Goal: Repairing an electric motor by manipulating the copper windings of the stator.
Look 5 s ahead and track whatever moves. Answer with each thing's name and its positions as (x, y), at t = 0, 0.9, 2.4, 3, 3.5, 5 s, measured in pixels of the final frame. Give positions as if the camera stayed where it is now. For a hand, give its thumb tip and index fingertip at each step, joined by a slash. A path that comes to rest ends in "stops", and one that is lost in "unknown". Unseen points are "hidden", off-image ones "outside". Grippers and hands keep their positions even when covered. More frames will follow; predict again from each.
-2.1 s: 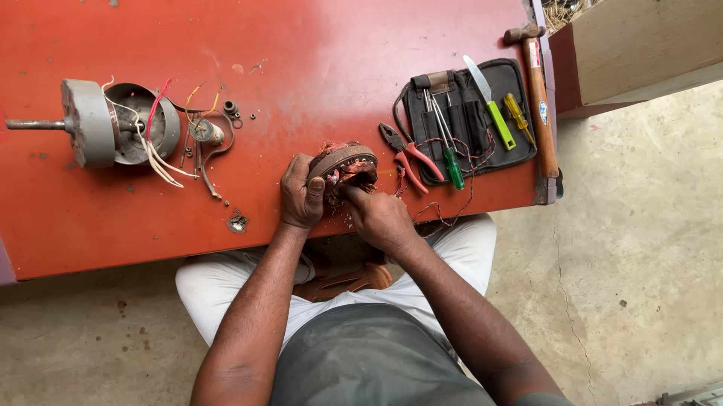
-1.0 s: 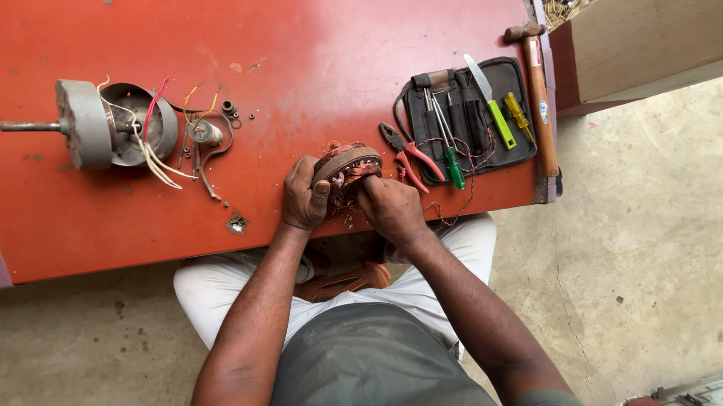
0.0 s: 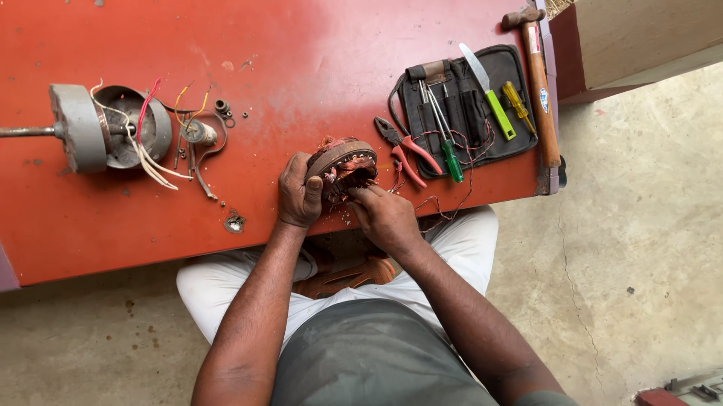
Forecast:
motor stator with copper windings: (343, 167) (363, 188) (354, 185) (347, 186) stops
left hand: (318, 178)/(319, 164) (385, 226)/(356, 201) (328, 202)/(321, 154) (308, 200)/(313, 196) (319, 185)/(300, 172) (315, 184)/(306, 188)
right hand: (351, 204)/(351, 191) (376, 184)/(371, 180) (352, 196)/(369, 169) (351, 192)/(364, 168) (343, 189)/(359, 167) (345, 188)/(358, 165)

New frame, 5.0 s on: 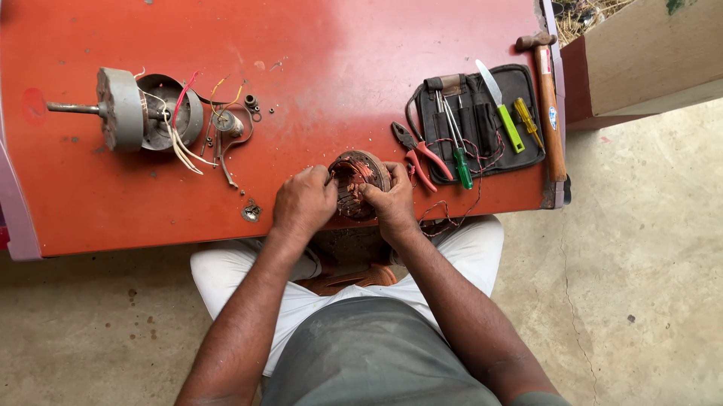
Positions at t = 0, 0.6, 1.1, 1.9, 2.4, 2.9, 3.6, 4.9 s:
motor stator with copper windings: (358, 183) (359, 181) (357, 186) (323, 160) (343, 151) (331, 149) (317, 154) (326, 154)
green-handled screwdriver: (458, 151) (458, 151) (458, 151) (458, 151) (466, 151) (474, 168) (376, 218) (358, 199)
left hand: (333, 180)/(324, 184) (334, 184)/(328, 186) (335, 191)/(326, 191) (329, 183)/(320, 141) (346, 158)/(326, 121) (342, 153)/(314, 124) (301, 133)/(296, 133) (315, 136)/(307, 121)
right hand: (362, 185)/(375, 165) (364, 177)/(376, 164) (358, 187)/(373, 166) (331, 187)/(321, 148) (457, 175)/(464, 162) (481, 184)/(482, 175) (382, 227)/(371, 220) (360, 197)/(344, 195)

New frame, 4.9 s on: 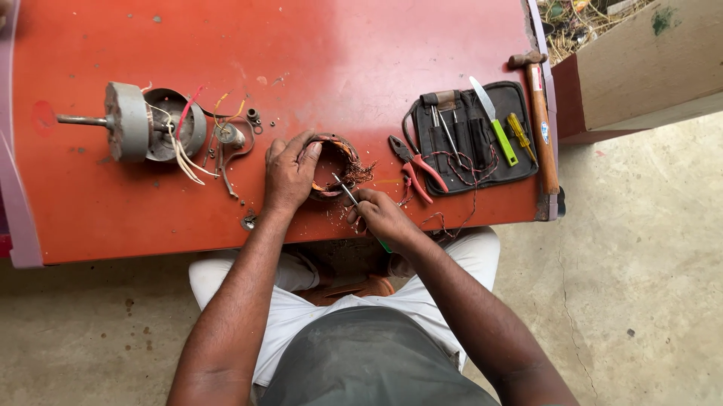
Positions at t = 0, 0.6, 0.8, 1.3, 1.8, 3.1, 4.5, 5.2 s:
green-handled screwdriver: (359, 209) (349, 196) (349, 203) (353, 202) (353, 201) (459, 146) (465, 148) (465, 148)
red-handled pliers: (415, 166) (415, 166) (415, 166) (415, 166) (415, 166) (415, 166) (341, 213) (338, 204)
left hand: (318, 148)/(310, 135) (320, 137)/(317, 130) (319, 140)/(315, 133) (317, 139)/(315, 132) (314, 138)/(313, 134) (349, 163)/(327, 126) (343, 161)/(331, 135) (339, 156)/(324, 134)
right hand: (361, 207)/(346, 206) (343, 198)/(346, 204) (345, 205)/(348, 204) (346, 213)/(350, 218) (343, 212)/(352, 220) (457, 164)/(467, 140) (349, 244)/(331, 228) (343, 234)/(336, 219)

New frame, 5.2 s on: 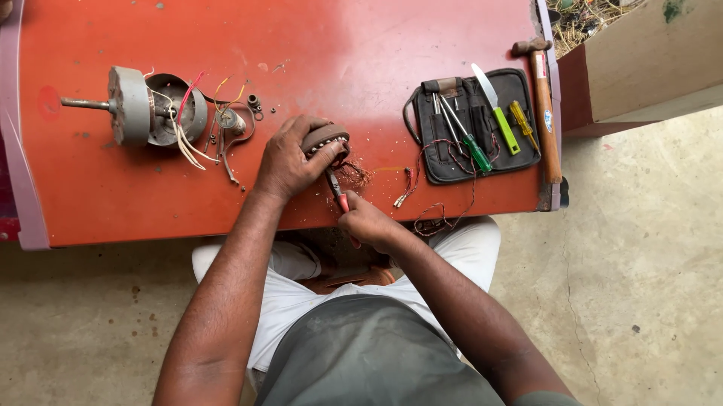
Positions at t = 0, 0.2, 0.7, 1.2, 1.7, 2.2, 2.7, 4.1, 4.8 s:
motor stator with copper windings: (327, 145) (332, 146) (324, 144) (324, 151) (342, 156) (350, 142) (347, 123) (358, 138) (336, 139)
red-handled pliers: (340, 197) (340, 197) (334, 195) (337, 206) (358, 213) (359, 201) (359, 184) (367, 193) (395, 240)
bundle of copper wire strands: (352, 175) (352, 175) (345, 176) (352, 189) (366, 198) (373, 185) (372, 167) hidden (394, 213)
left hand: (339, 147)/(326, 125) (340, 147)/(323, 124) (335, 137)/(310, 119) (334, 139)/(304, 119) (353, 144)/(327, 126) (360, 132)/(340, 115) (351, 102)/(331, 91) (371, 127)/(346, 106) (342, 112)/(321, 103)
right hand: (345, 226)/(338, 212) (338, 226)/(336, 209) (342, 208)/(344, 195) (338, 229)/(332, 214) (359, 230)/(351, 216) (363, 203)/(360, 181) (347, 212)/(348, 205) (362, 215)/(354, 200) (398, 271)/(384, 247)

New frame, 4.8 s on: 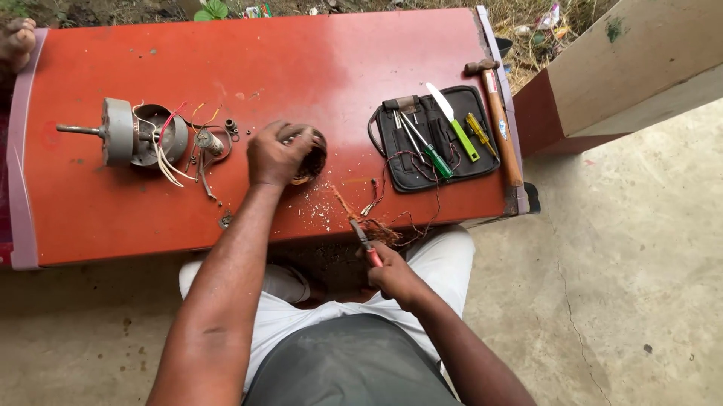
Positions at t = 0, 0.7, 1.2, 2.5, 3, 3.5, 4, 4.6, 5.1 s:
motor stator with copper windings: (304, 155) (300, 170) stops
red-handled pliers: (369, 248) (367, 225) (351, 228) (370, 166) stops
bundle of copper wire strands: (359, 218) (358, 197) (323, 192) (313, 181) (312, 198) (321, 206) (336, 217) (339, 227) (335, 229)
left hand: (308, 131)/(292, 125) (281, 137)/(277, 153) (312, 183)/(322, 178) (304, 172)/(311, 173) (303, 168)/(310, 173) (315, 194)/(323, 180) (313, 223)/(330, 206) (331, 241)/(338, 206) (333, 237)/(318, 233)
right hand: (373, 278)/(360, 256) (372, 253)/(362, 226) (358, 254)/(344, 218) (339, 198)/(331, 172) (327, 218)/(325, 231) (336, 227)/(329, 232) (349, 218)/(343, 219) (354, 224)/(345, 230) (350, 236)/(341, 222)

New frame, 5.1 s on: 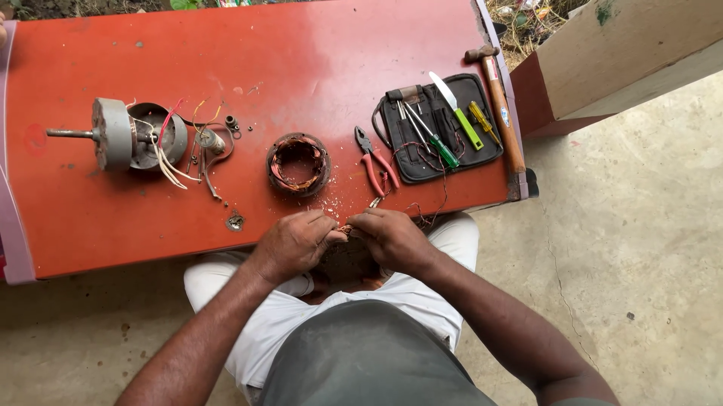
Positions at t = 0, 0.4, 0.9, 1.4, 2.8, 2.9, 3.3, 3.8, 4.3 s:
bundle of copper wire strands: (345, 229) (344, 225) (342, 245) (343, 223) (339, 256) (338, 256) (331, 226) (322, 211) (222, 200)
left hand: (344, 237)/(328, 233) (342, 240)/(320, 199) (340, 247)/(322, 252) (322, 234)/(335, 213) (334, 264)/(333, 265) (335, 261)/(334, 275) (320, 237)/(315, 214) (311, 221)/(307, 220) (222, 214)/(231, 206)
right hand: (360, 235)/(350, 222) (354, 229)/(349, 229) (358, 255)/(353, 239) (348, 229)/(342, 228) (363, 263)/(352, 246) (362, 261)/(348, 245) (345, 231)/(352, 227) (331, 210)/(330, 209) (333, 206)/(329, 198)

